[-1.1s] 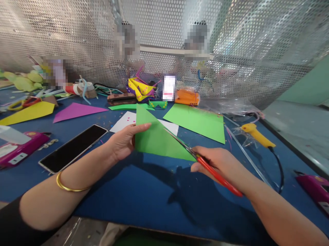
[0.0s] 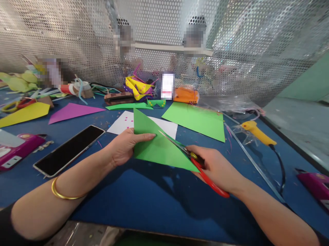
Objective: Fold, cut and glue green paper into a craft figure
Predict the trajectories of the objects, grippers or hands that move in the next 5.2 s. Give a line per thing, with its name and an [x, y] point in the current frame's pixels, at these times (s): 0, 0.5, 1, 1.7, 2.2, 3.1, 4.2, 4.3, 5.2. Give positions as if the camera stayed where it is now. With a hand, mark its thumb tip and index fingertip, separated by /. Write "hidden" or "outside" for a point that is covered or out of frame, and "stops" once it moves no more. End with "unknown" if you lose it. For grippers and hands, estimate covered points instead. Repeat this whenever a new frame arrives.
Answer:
green paper triangle: [155, 145] [155, 146] [156, 149] [158, 152] [158, 152] [161, 157] [162, 165] [162, 165] [165, 171]
red-handled scissors: [192, 157] [189, 159] [187, 158] [186, 160] [187, 160] [186, 161] stops
left hand: [157, 136]/[157, 133] [157, 137]/[157, 133] [158, 139]/[159, 136] [160, 140]/[160, 137] [160, 142]/[161, 139] [162, 145]/[163, 141] [157, 137]/[158, 133] [157, 138]/[158, 134] [160, 140]/[161, 138]
right hand: [191, 165]/[182, 156] [190, 165]/[183, 161] [188, 166]/[182, 158] [189, 167]/[184, 165] [188, 167]/[183, 160] [188, 165]/[184, 165] [187, 167]/[181, 162] [186, 168]/[182, 164] [185, 167]/[181, 160]

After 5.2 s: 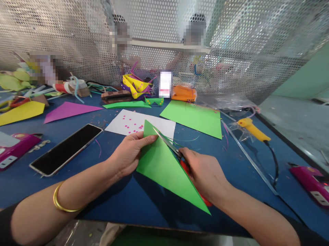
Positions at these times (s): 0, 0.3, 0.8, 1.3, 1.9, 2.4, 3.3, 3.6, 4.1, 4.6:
green paper triangle: [163, 167] [164, 168] [166, 172] [166, 170] [163, 166] [163, 167] [164, 168] [161, 158] [166, 163] [168, 149]
red-handled scissors: [181, 158] [182, 158] [181, 158] [183, 154] [184, 157] [182, 157] [182, 157] [193, 152] [190, 149] [200, 155]
left hand: [158, 138]/[159, 136] [158, 139]/[159, 136] [160, 141]/[162, 139] [160, 140]/[161, 138] [156, 135]/[159, 134] [156, 136]/[161, 134] [156, 137]/[161, 134] [152, 131]/[155, 128] [157, 132]/[160, 135] [162, 147]/[165, 158]
right hand: [183, 164]/[179, 157] [183, 164]/[181, 162] [181, 165]/[179, 159] [182, 160]/[182, 160] [186, 163]/[179, 156] [187, 162]/[180, 156] [186, 163]/[180, 156] [186, 156]/[184, 151] [181, 161]/[177, 149] [198, 154]/[187, 144]

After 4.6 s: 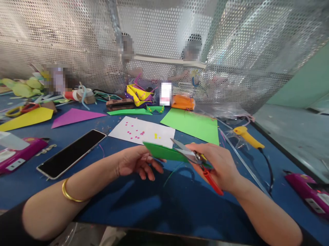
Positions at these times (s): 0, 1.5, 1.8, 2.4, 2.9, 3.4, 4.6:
green paper triangle: [169, 154] [159, 145] [153, 142] [140, 127] stops
red-handled scissors: [198, 160] [196, 148] [196, 150] [202, 149] [200, 152] stops
left hand: [163, 152]/[165, 163] [165, 149]/[165, 146] [161, 147]/[161, 142] [149, 133]/[148, 127] [152, 135]/[150, 129] [152, 136]/[150, 130] [154, 134]/[151, 129]
right hand: [196, 159]/[186, 149] [185, 158]/[183, 147] [185, 158]/[184, 147] [194, 167]/[194, 144] [190, 168]/[192, 146] [190, 168]/[192, 149] [191, 168]/[191, 152]

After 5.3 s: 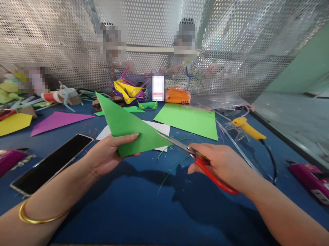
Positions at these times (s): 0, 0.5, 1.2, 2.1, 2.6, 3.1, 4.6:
green paper triangle: [129, 131] [132, 133] [133, 134] [136, 137] [140, 140] [140, 141] [144, 147]
red-handled scissors: [196, 155] [193, 155] [192, 157] [189, 158] [186, 159] [186, 161] [185, 162]
left hand: [141, 137]/[140, 130] [144, 141]/[143, 134] [143, 140]/[141, 134] [146, 143]/[144, 137] [149, 147]/[149, 142] [148, 148]/[149, 141] [152, 152]/[153, 147]
right hand: [187, 170]/[188, 156] [184, 175]/[188, 154] [182, 172]/[189, 161] [179, 171]/[187, 162] [176, 173]/[185, 161] [176, 173]/[183, 163] [173, 173]/[182, 164]

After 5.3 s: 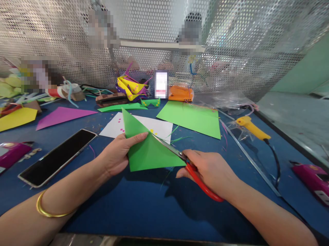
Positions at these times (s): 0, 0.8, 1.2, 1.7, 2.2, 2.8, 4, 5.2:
green paper triangle: [147, 149] [147, 152] [148, 150] [148, 152] [148, 153] [148, 153] [149, 154] [152, 157]
left hand: [150, 136]/[150, 132] [151, 137]/[150, 134] [150, 138]/[151, 133] [152, 140]/[153, 133] [152, 140]/[153, 134] [152, 140]/[154, 134] [154, 142]/[154, 137] [150, 137]/[151, 134]
right hand: [177, 171]/[185, 163] [181, 172]/[184, 163] [182, 167]/[182, 160] [185, 171]/[181, 158] [187, 171]/[181, 160] [184, 170]/[182, 160] [184, 171]/[182, 161] [188, 170]/[182, 162]

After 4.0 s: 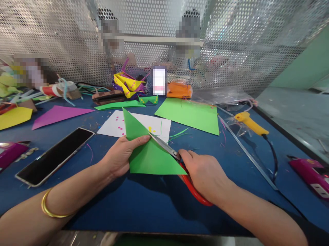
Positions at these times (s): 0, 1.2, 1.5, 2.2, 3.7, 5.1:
green paper triangle: [147, 152] [149, 154] [150, 155] [151, 155] [154, 161] [155, 169]
left hand: [152, 139]/[152, 134] [147, 135]/[149, 131] [148, 136]/[150, 132] [148, 136]/[150, 133] [152, 140]/[153, 135] [146, 135]/[148, 133]

